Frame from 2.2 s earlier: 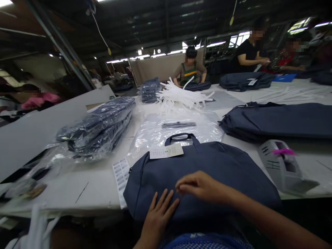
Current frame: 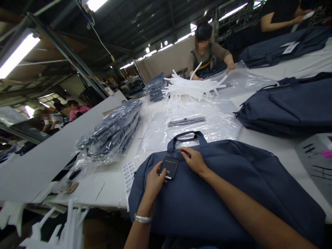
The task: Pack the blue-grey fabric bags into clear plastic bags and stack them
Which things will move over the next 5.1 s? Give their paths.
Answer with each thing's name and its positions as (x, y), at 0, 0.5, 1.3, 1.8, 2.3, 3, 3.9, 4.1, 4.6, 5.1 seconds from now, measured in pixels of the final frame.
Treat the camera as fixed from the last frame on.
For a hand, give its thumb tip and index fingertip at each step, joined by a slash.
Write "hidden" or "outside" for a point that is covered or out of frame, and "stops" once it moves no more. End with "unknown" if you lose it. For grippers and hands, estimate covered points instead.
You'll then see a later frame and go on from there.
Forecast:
blue-grey fabric bag: (215, 190) (210, 191) (205, 188) (204, 189) (199, 189) (200, 181) (192, 161) (199, 181) (198, 179) (201, 183)
paper hang tag: (169, 167) (175, 169) (172, 177) (173, 173) (173, 170) hidden hidden hidden hidden hidden
left hand: (165, 169)/(162, 162) (170, 173)/(171, 161) (169, 174)/(173, 168) (183, 176)/(179, 164) (188, 186)/(190, 178) (189, 178)/(191, 170) (183, 165)/(197, 154) (194, 193)/(211, 189) (191, 194)/(194, 180) (186, 193)/(193, 181)
right hand: (183, 154)/(179, 150) (186, 141)/(188, 138) (193, 193)/(185, 185) (193, 194)/(185, 185) (222, 229)/(211, 242) (203, 212)/(199, 194) (180, 182)/(166, 169) (189, 207)/(173, 193) (195, 226)/(187, 219) (196, 137)/(198, 127)

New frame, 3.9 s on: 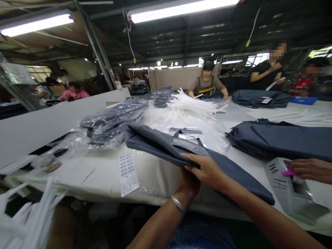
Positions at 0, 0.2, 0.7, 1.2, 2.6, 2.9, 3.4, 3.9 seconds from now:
blue-grey fabric bag: (195, 158) (195, 177) (193, 178) (192, 184) (200, 183) (201, 180) stops
left hand: (186, 159)/(199, 153) (193, 183)/(206, 183) (188, 186)/(191, 175) (181, 187)/(189, 177) (181, 145)/(181, 144) (186, 148)/(184, 148) (186, 136)/(184, 138) (190, 140)/(189, 139)
right hand: (188, 167)/(178, 155) (188, 192)/(175, 179) (188, 212)/(181, 206) (195, 144)/(197, 137) (175, 155)/(179, 161) (174, 155)/(179, 161) (179, 148)/(177, 151) (200, 143)/(206, 131)

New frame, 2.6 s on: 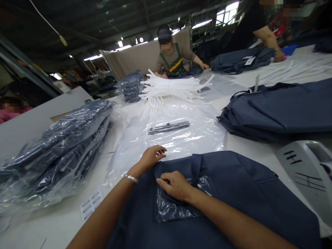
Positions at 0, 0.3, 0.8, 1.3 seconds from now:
blue-grey fabric bag: (202, 204) (203, 198) stops
left hand: (166, 155)/(166, 152) (174, 154)/(171, 154) (169, 138)/(169, 140) (175, 144)/(175, 143)
right hand: (158, 180)/(167, 187) (158, 181)/(167, 187) (162, 169)/(160, 174) (189, 144)/(192, 126)

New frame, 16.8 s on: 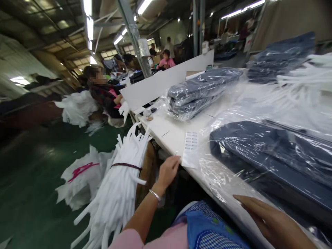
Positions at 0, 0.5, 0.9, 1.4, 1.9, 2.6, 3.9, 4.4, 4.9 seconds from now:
clear plastic bag: (265, 176) (265, 176) (265, 176) (265, 176) (265, 176) (277, 192) (330, 202) (324, 198) (282, 189)
white foam strip: hidden hidden (144, 145) (176, 131) (267, 177) hidden (268, 183) (268, 183) (261, 177)
left hand: (177, 163)/(179, 158) (143, 151)/(141, 149) (147, 148)/(146, 145) unknown
right hand: (247, 213)/(233, 201) (210, 202)/(198, 198) (180, 170)/(178, 157) (204, 122)/(198, 124) outside unknown

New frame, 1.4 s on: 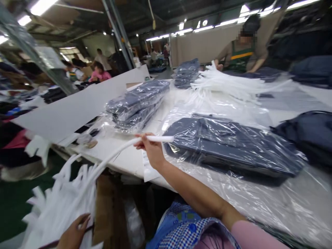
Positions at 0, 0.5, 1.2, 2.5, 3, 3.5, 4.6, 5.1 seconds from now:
clear plastic bag: (233, 166) (233, 166) (214, 163) (230, 157) (226, 156) (213, 159) (215, 159) (212, 157)
white foam strip: (117, 152) (196, 160) hidden (206, 159) (207, 158) (203, 156) hidden hidden
right hand: (144, 132)/(141, 136) (256, 128)/(238, 130) unknown

